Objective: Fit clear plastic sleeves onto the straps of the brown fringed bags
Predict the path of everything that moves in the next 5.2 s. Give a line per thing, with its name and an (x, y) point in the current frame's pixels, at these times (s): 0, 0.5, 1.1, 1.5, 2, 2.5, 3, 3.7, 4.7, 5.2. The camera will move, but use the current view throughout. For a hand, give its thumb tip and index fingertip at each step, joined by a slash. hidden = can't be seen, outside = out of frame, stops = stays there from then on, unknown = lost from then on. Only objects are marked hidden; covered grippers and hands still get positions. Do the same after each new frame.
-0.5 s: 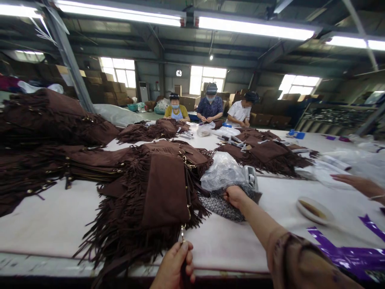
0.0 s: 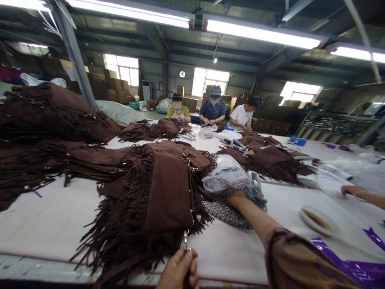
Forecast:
brown fringed bag with strap: (167, 194) (169, 195) (173, 196) (176, 196) (175, 196) (175, 194) (175, 197) (173, 196) (172, 196) (170, 195)
long clear plastic sleeve: hidden hidden (224, 273) outside outside outside outside outside outside outside
left hand: (193, 251)/(196, 257) (198, 263)/(199, 264) (215, 271)/(213, 269) (211, 269)/(209, 267) (213, 264)/(212, 265) (214, 273)/(213, 269) (212, 269)/(212, 267) (212, 272)/(212, 273) (196, 249)/(203, 257) (198, 242)/(197, 245)

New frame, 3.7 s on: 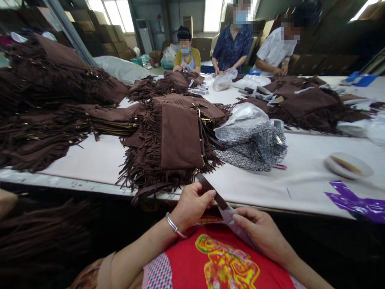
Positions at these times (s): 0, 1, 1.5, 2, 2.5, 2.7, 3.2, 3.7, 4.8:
long clear plastic sleeve: (239, 229) (249, 234) (240, 223) (222, 210) (223, 214) (226, 215) (223, 211) (217, 211) (217, 214)
left hand: (216, 192)/(216, 194) (203, 179)/(209, 184) (205, 175)/(205, 177) (202, 177)/(202, 180) (198, 173)/(199, 175) (201, 169)/(201, 169) (203, 169)/(202, 173) (199, 172)/(199, 178) unknown
right hand: (233, 216)/(230, 219) (223, 207)/(224, 211) (216, 190)/(215, 196) (206, 172)/(206, 175) (215, 207)/(221, 220) (219, 208)/(224, 220) (212, 194)/(214, 207) (204, 190)/(206, 200) (208, 197)/(207, 205)

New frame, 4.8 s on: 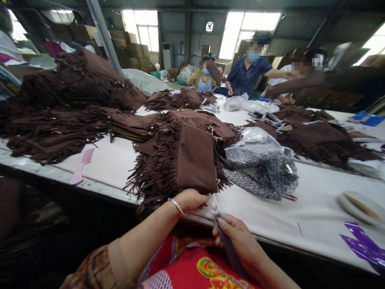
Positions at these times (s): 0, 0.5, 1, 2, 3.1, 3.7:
long clear plastic sleeve: (226, 240) (226, 240) (225, 238) (211, 230) (196, 228) (192, 225)
right hand: (218, 219)/(216, 227) (218, 218)/(215, 227) (214, 214)/(211, 217) (202, 203)/(202, 204) (210, 190)/(216, 193) (203, 215)/(202, 213)

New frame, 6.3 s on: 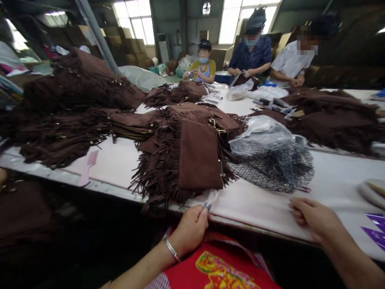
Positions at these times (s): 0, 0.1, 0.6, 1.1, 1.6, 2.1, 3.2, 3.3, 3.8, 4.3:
brown fringed bag with strap: (198, 157) (198, 157) (196, 157) (196, 157) (198, 157) (200, 157) (198, 164) (199, 164) (204, 170) (212, 171)
long clear plastic sleeve: (204, 210) (204, 212) (205, 211) (207, 208) (208, 217) (205, 219) (198, 209) (199, 208) hidden hidden
left hand: (209, 208)/(207, 223) (209, 209)/(206, 223) (205, 216)/(205, 222) (202, 217)/(205, 207) (209, 210)/(209, 221) (210, 213)/(206, 223) (194, 209)/(191, 217) (192, 211)/(189, 217) (220, 198)/(227, 218) (236, 201)/(230, 219)
right hand: (288, 198)/(293, 204) (268, 209)/(270, 213) (206, 210)/(213, 220) (206, 207)/(213, 218) (211, 213)/(212, 218) (208, 204)/(206, 207) (235, 192)/(231, 179) (229, 192)/(223, 176) (231, 198)/(229, 199) (235, 207)/(234, 211)

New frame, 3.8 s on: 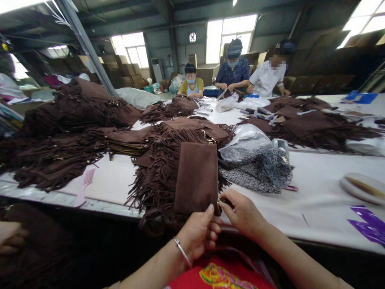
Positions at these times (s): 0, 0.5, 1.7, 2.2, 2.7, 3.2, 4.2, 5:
brown fringed bag with strap: (196, 178) (203, 179) (201, 180) (196, 179) (187, 175) (181, 163) hidden hidden
left hand: (212, 203)/(221, 222) (226, 204)/(222, 222) (244, 217)/(242, 235) (224, 210)/(228, 221) unknown
right hand: (223, 203)/(221, 203) (227, 210)/(227, 216) (238, 212)/(234, 218) (239, 203)/(232, 203) (202, 153)/(203, 146) (223, 174)/(220, 173) (231, 147)/(231, 143) unknown

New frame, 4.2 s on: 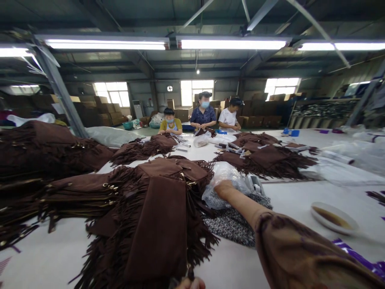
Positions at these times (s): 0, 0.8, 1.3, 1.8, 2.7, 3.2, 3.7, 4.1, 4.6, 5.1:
small clear plastic sleeve: hidden hidden (223, 225) outside outside outside outside outside outside outside

